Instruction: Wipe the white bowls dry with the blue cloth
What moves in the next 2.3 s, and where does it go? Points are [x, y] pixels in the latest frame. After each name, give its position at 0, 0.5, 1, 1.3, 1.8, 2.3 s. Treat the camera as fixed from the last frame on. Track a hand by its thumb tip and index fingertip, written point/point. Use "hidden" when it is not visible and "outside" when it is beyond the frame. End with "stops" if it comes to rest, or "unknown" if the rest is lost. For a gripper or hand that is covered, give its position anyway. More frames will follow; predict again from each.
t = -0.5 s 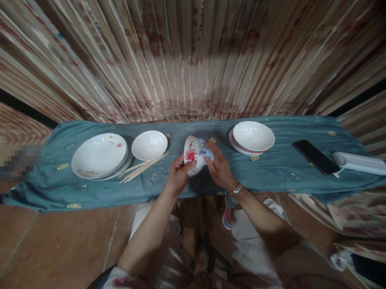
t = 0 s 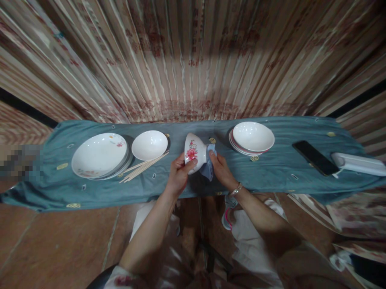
white bowl with red flowers: [194, 153] [190, 150] [197, 150] [198, 157] [205, 159] [207, 159]
blue cloth: [209, 162] [205, 170] [194, 163] [193, 163] [214, 152] [217, 150]
left hand: [200, 160]/[199, 153] [195, 157]/[194, 151] [200, 168]/[198, 169] [203, 169]/[200, 170] [211, 175]/[212, 172] [213, 176]/[214, 170]
right hand: [208, 151]/[204, 152] [207, 154]/[211, 169] [194, 175]/[189, 154] [196, 167]/[188, 149] [213, 142]/[202, 138] [213, 139]/[203, 141]

